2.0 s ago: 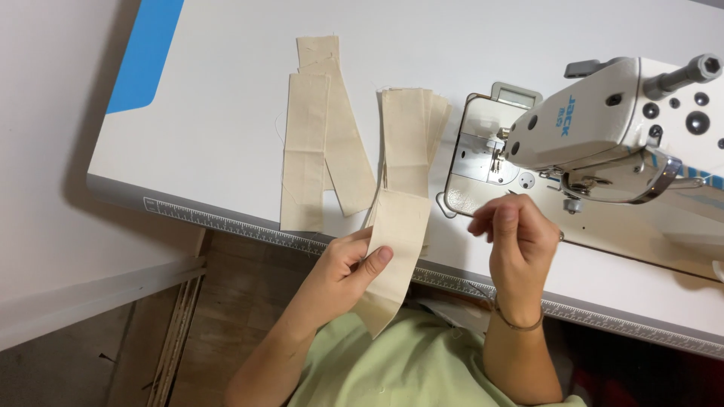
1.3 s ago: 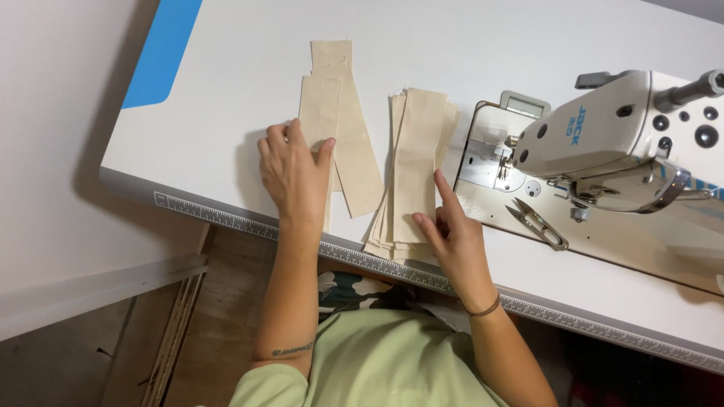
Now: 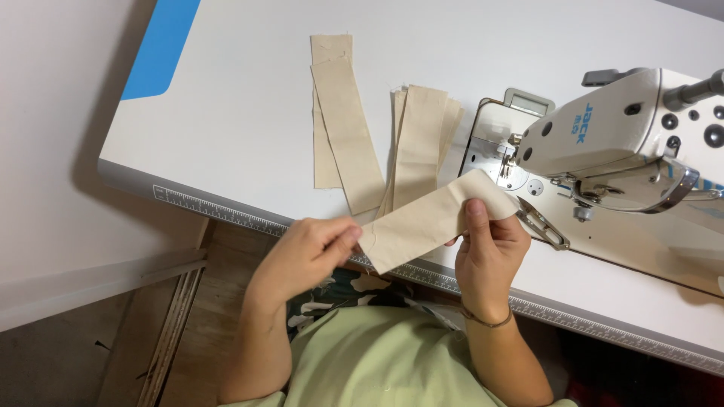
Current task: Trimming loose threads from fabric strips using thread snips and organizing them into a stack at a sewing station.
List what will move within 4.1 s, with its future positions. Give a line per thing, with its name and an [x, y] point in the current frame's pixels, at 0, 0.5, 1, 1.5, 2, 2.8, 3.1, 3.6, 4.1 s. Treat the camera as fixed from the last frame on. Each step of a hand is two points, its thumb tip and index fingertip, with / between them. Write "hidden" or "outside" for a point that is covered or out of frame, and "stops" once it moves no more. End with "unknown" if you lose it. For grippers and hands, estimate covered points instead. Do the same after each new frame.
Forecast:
beige fabric strip: [436, 220] [424, 239] [470, 235] [478, 241] [439, 265] [420, 269] [422, 277] [475, 319] [423, 180]
left hand: [355, 237]/[355, 257] [217, 148]/[228, 160] [160, 100]/[179, 108] [223, 143]/[164, 107] [428, 233]/[423, 250] [446, 276]/[445, 235] [423, 252]/[414, 261] [442, 297]/[451, 293] [415, 105]/[411, 104]
right hand: [477, 202]/[466, 205] [426, 252]/[419, 255] [510, 229]/[484, 235] [529, 234]/[504, 242] [442, 249]/[453, 213] [448, 262]/[440, 263] [553, 224]/[539, 228] [497, 307]/[481, 249] [399, 263]/[385, 285]

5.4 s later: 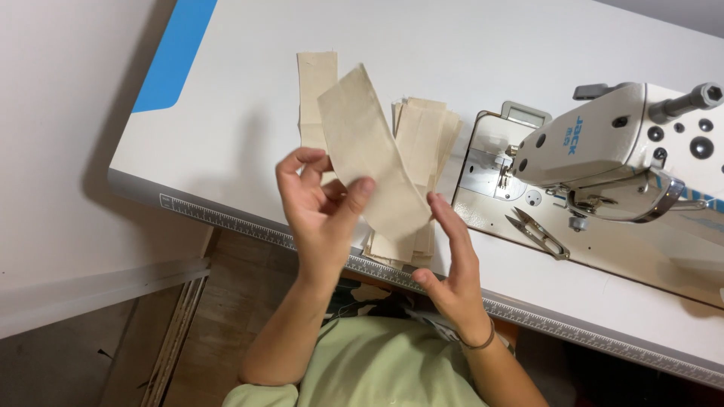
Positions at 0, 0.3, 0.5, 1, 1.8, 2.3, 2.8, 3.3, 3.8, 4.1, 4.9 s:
beige fabric strip: [371, 153] [395, 173] [428, 243] [418, 230] [417, 176] [413, 175] [413, 175] [413, 175] [413, 175] [413, 175] hidden
beige fabric strip: [312, 119] [312, 119] [312, 119] [312, 119] [312, 119] [322, 139] [419, 288] [416, 290] [431, 264] [416, 234] [388, 174]
stack of beige fabric strips: [420, 175] [420, 175] [420, 175] [420, 175] [420, 175] [420, 175] [420, 175] [420, 175] [420, 175] [420, 175] [392, 167]
left hand: [369, 183]/[313, 154] [373, 191]/[283, 148] [437, 267]/[441, 221] [408, 193]/[391, 199] [423, 185]/[427, 145] [322, 145]/[305, 145] [394, 309]/[392, 272] [387, 317]/[407, 276] [372, 266]/[393, 219] [365, 182]/[353, 147] [382, 186]/[356, 153]
right hand: [407, 276]/[433, 201] [448, 233]/[472, 228] [463, 254]/[511, 193] [409, 273]/[387, 246] [406, 232]/[418, 195] [402, 235]/[414, 200] [438, 259]/[426, 242] [542, 238]/[491, 231] [483, 242]/[475, 246] [459, 272]/[472, 262] [389, 221]/[400, 187]

